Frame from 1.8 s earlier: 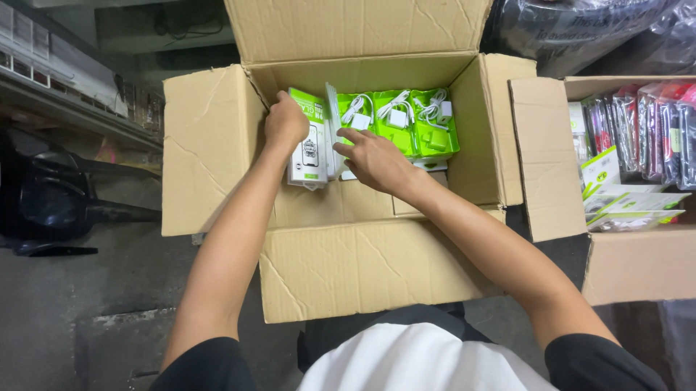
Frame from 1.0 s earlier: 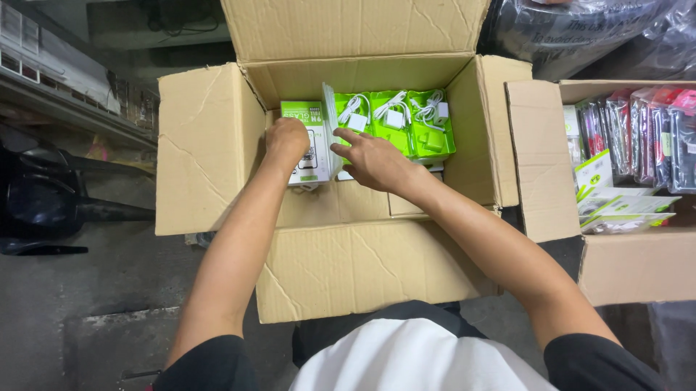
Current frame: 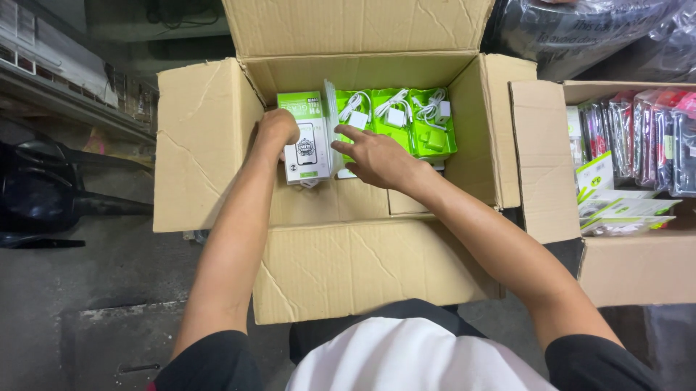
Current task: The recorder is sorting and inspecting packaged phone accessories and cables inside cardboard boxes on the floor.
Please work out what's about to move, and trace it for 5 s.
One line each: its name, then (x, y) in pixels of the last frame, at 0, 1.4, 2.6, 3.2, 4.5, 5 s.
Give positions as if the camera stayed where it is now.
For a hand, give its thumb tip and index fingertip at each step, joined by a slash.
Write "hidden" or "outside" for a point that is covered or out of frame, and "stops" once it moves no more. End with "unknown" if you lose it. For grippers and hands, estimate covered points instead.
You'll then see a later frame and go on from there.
green and white tempered glass pack: (304, 137) (305, 136) (289, 147) stops
translucent plastic case with yellow insert: hidden hidden hidden hidden (533, 140) (563, 141)
left hand: (293, 132)/(287, 126) (301, 164)/(297, 125) (430, 167)/(434, 129) (542, 196)/(548, 168) (550, 202)/(556, 190) (552, 206)/(558, 195)
right hand: (349, 169)/(334, 147) (350, 171)/(334, 147) (436, 161)/(431, 147) (559, 156)/(553, 149) (532, 155)/(539, 150) (565, 156)/(576, 153)

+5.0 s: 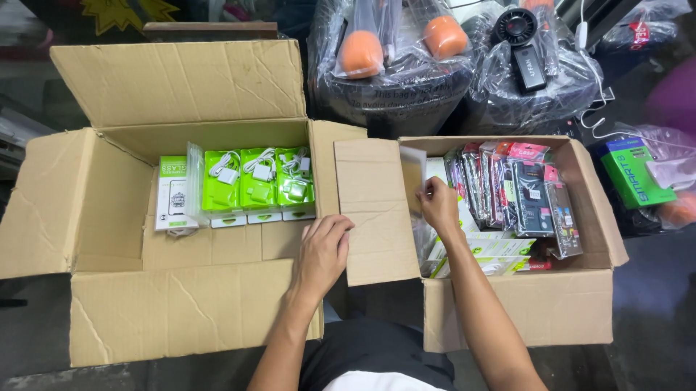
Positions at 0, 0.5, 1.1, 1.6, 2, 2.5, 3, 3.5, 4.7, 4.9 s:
translucent plastic case with yellow insert: (413, 179) (391, 183) (294, 194) (252, 187) (244, 190) (241, 201) (238, 200) stops
left hand: (346, 236)/(350, 226) (345, 237)/(348, 225) (305, 234)/(295, 206) (246, 222)/(252, 210) (234, 220)/(242, 210) (228, 222)/(237, 204) (226, 221)/(232, 204) (232, 213)/(235, 200) (225, 201)/(231, 188) (225, 202)/(232, 190)
right hand: (417, 193)/(427, 190) (408, 200)/(407, 190) (311, 228)/(308, 205) (248, 234)/(255, 184) (242, 237)/(263, 179) (245, 238)/(253, 191) (248, 237)/(248, 195) (257, 231)/(254, 194) (247, 219)/(248, 192) (246, 218)/(247, 190)

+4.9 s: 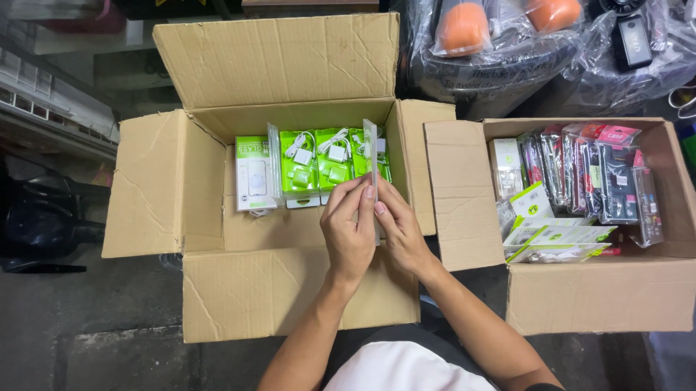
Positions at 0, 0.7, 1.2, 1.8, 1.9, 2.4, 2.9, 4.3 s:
translucent plastic case with yellow insert: (372, 181) (373, 180) (371, 181) (360, 176) (359, 176) (355, 176) (352, 181) (325, 177)
left hand: (368, 189)/(371, 176) (373, 187)/(368, 171) (378, 186)/(362, 162) (340, 178)/(340, 162) (342, 177)/(342, 161) (327, 174)/(329, 161) (334, 176)/(330, 164) (294, 169)/(291, 153)
right hand: (376, 204)/(369, 175) (382, 199)/(375, 174) (382, 198)/(375, 171) (413, 182)/(384, 165) (402, 183)/(379, 168) (394, 188)/(378, 168) (383, 189)/(374, 184) (358, 184)/(334, 177)

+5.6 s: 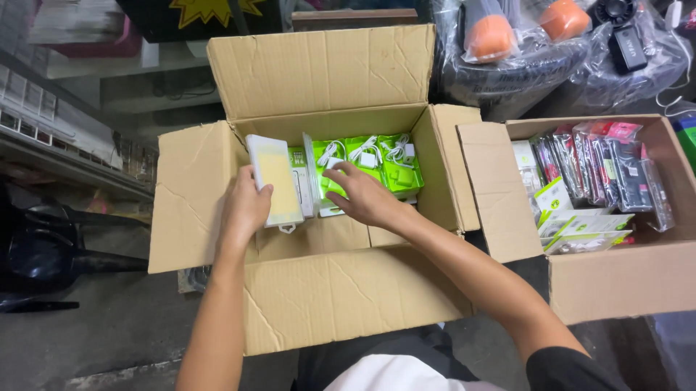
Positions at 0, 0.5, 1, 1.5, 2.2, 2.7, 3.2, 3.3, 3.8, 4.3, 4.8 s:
translucent plastic case with yellow insert: (276, 181) (284, 182) (288, 183) (291, 178) (292, 177) (292, 175) (292, 175) (291, 176) (293, 175) (284, 177) (284, 177)
left hand: (270, 186)/(256, 170) (267, 183)/(262, 170) (274, 181)/(265, 175) (297, 191)/(276, 170) (304, 207)/(295, 176) (298, 204)/(290, 172) (298, 204)/(295, 166) (300, 208)/(296, 169) (300, 202)/(296, 169) (324, 183)/(315, 167) (467, 191)/(467, 187)
right hand: (329, 196)/(325, 173) (326, 210)/(313, 186) (325, 207)/(309, 180) (329, 205)/(312, 191) (328, 209)/(312, 190) (329, 210)/(313, 189) (330, 211)/(315, 190) (330, 211)/(315, 189) (331, 212)/(315, 187) (363, 201)/(357, 191) (489, 171)/(482, 166)

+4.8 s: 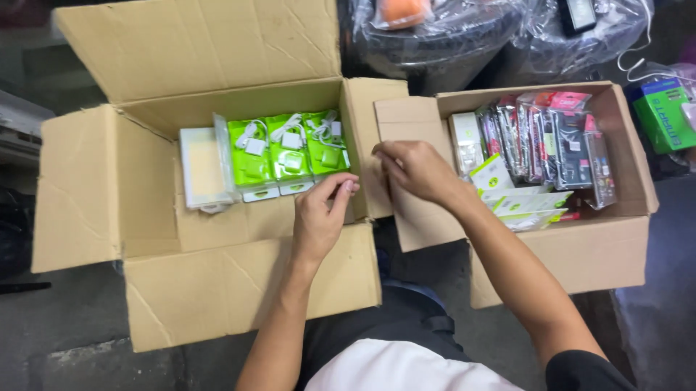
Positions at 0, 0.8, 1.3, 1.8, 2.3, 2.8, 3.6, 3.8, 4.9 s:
white and green data cable box: (467, 142) (480, 134) (475, 136) (461, 143) (463, 148) (489, 143) (414, 165) (383, 158) (297, 175)
left hand: (350, 182)/(353, 177) (443, 185)/(444, 179) (444, 185)/(445, 179) (448, 186)/(449, 182) (449, 188)/(450, 184) (447, 189)/(448, 185) (407, 185)/(390, 155) (370, 182)/(356, 154) (270, 191)/(261, 165)
right hand: (383, 159)/(378, 153) (483, 147)/(485, 143) (462, 162)/(481, 148) (451, 171)/(474, 150) (464, 147)/(470, 154) (500, 165)/(490, 153) (429, 186)/(416, 167) (400, 177)/(385, 160) (315, 178)/(302, 156)

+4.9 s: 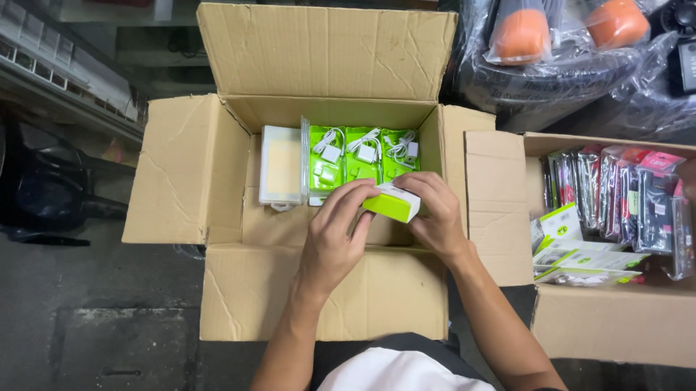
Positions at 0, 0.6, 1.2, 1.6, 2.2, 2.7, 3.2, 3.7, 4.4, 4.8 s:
white and green data cable box: (394, 201) (406, 190) (403, 189) (400, 193) (395, 195) (385, 206) (381, 216) (376, 223) (365, 202) (353, 193)
left hand: (370, 215)/(373, 190) (349, 217)/(347, 188) (348, 223)/(356, 201) (346, 225)/(354, 203) (352, 221)/(340, 188) (343, 223)/(346, 197) (332, 209)/(336, 200) (340, 206)/(345, 200) (348, 230)/(342, 224) (332, 220)/(325, 217)
right hand: (403, 204)/(400, 183) (394, 194)/(378, 174) (382, 198)/(370, 179) (384, 199)/(368, 181) (386, 200)/(372, 178) (379, 204)/(381, 179) (379, 218)/(377, 191) (368, 225)/(371, 195) (363, 218)/(379, 180) (354, 230)/(374, 182)

